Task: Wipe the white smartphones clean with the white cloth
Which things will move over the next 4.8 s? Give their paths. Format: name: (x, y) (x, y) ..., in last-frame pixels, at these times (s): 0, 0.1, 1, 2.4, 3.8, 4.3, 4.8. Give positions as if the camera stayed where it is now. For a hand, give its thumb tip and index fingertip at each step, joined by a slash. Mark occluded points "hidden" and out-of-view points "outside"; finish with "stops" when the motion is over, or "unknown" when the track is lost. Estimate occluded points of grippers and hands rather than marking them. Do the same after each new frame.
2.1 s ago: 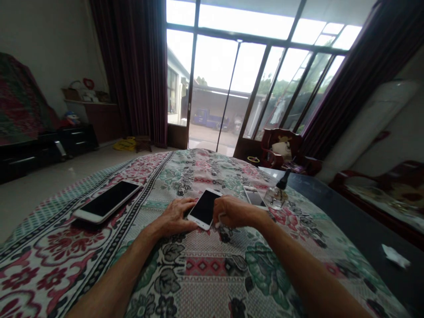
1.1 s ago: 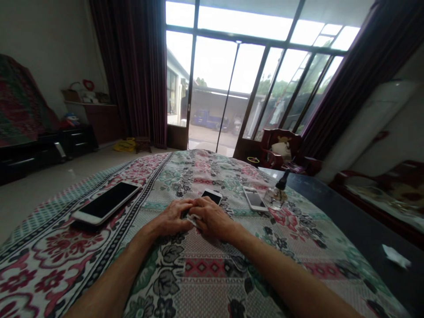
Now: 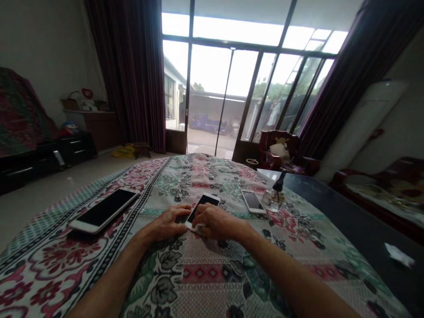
small white cloth: (198, 228) (202, 229) (190, 221) (214, 194) hidden (216, 200) (193, 222)
left hand: (186, 229)/(197, 214) (186, 230)/(197, 215) (187, 228)/(196, 217) (191, 228)/(197, 214) (192, 226)/(198, 214) (192, 224)/(199, 214) (189, 218)/(195, 209)
right hand: (201, 228)/(199, 236) (207, 229)/(202, 238) (195, 222)/(193, 226) (214, 196)/(211, 197) (224, 201)/(215, 197) (222, 206)/(213, 204) (205, 229)/(196, 228)

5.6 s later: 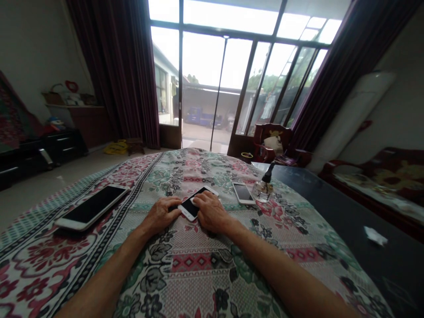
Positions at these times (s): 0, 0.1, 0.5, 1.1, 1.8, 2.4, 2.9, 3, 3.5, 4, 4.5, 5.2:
small white cloth: (194, 201) (189, 206) (210, 191) (193, 203) (200, 198) (199, 199) (199, 197) (199, 197) (198, 197) (196, 207) (199, 187) (200, 204)
left hand: (181, 209)/(186, 205) (182, 211)/(185, 206) (185, 215)/(189, 206) (190, 216)/(192, 208) stops
right hand: (199, 211)/(192, 205) (197, 213)/(189, 208) (214, 196)/(206, 192) (199, 206)/(192, 205) (204, 202)/(198, 199) (204, 201)/(198, 198) (203, 202)/(196, 198) (202, 202)/(196, 199) (201, 198)/(196, 198) (198, 212)/(194, 209) (200, 188)/(197, 191) (206, 208)/(198, 206)

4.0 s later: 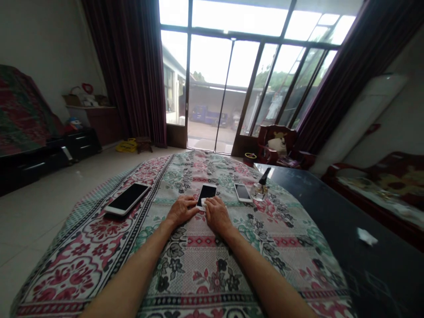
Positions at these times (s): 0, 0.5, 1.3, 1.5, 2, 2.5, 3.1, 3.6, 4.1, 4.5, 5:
small white cloth: (204, 202) (205, 186) (207, 200) (212, 189) (210, 194) (206, 209) (206, 185) (201, 202) (205, 196) (206, 185) (202, 204)
right hand: (206, 206)/(202, 204) (206, 187)/(204, 190) (211, 204)/(205, 202) (215, 190)/(211, 190) (213, 199)/(208, 197) (211, 216)/(204, 213) (208, 188)/(204, 188) (204, 209)/(200, 205) (207, 200)/(203, 200) (208, 189)/(204, 188) (205, 213)/(200, 205)

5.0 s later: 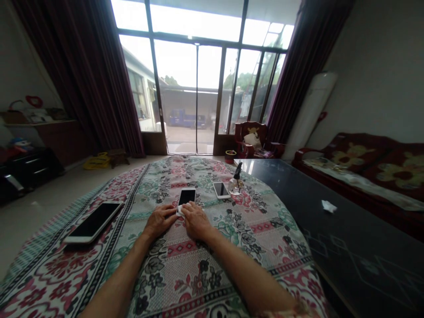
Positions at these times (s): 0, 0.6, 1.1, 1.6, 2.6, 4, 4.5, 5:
small white cloth: (181, 209) (186, 193) (183, 202) (181, 207) (179, 210) (189, 205) (189, 206) (188, 188)
right hand: (185, 218)/(179, 211) (190, 196)/(185, 194) (187, 208)/(181, 204) (187, 211)/(180, 208) (184, 216)/(175, 211) (193, 212)/(187, 205) (195, 212)/(186, 207) (189, 190)/(186, 191)

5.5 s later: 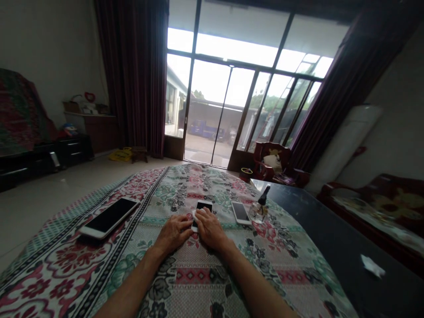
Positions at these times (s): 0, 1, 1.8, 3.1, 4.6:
small white cloth: (195, 215) (201, 216) (198, 207) (207, 219) (206, 210)
right hand: (198, 220)/(192, 218) (204, 220)/(199, 217) (199, 212)/(196, 212) (211, 225)/(204, 224) (209, 213)/(202, 211)

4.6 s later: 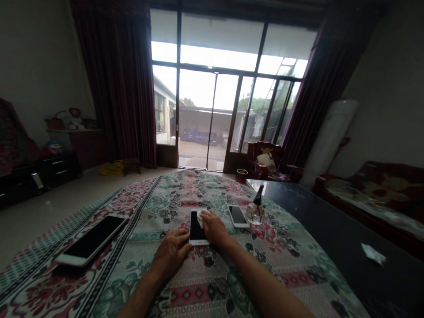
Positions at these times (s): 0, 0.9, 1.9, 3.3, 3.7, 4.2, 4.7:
small white cloth: (201, 217) (195, 217) (195, 210) (195, 218) (190, 226) (192, 237) (199, 220)
left hand: (191, 244)/(197, 238) (192, 243)/(196, 242) (191, 243)/(194, 242) (192, 242)/(192, 245) stops
right hand: (204, 220)/(197, 219) (200, 219)/(191, 218) (199, 210)/(192, 210) (197, 217)/(192, 219) (193, 228)/(189, 234) (198, 238)/(195, 245) (202, 222)/(196, 225)

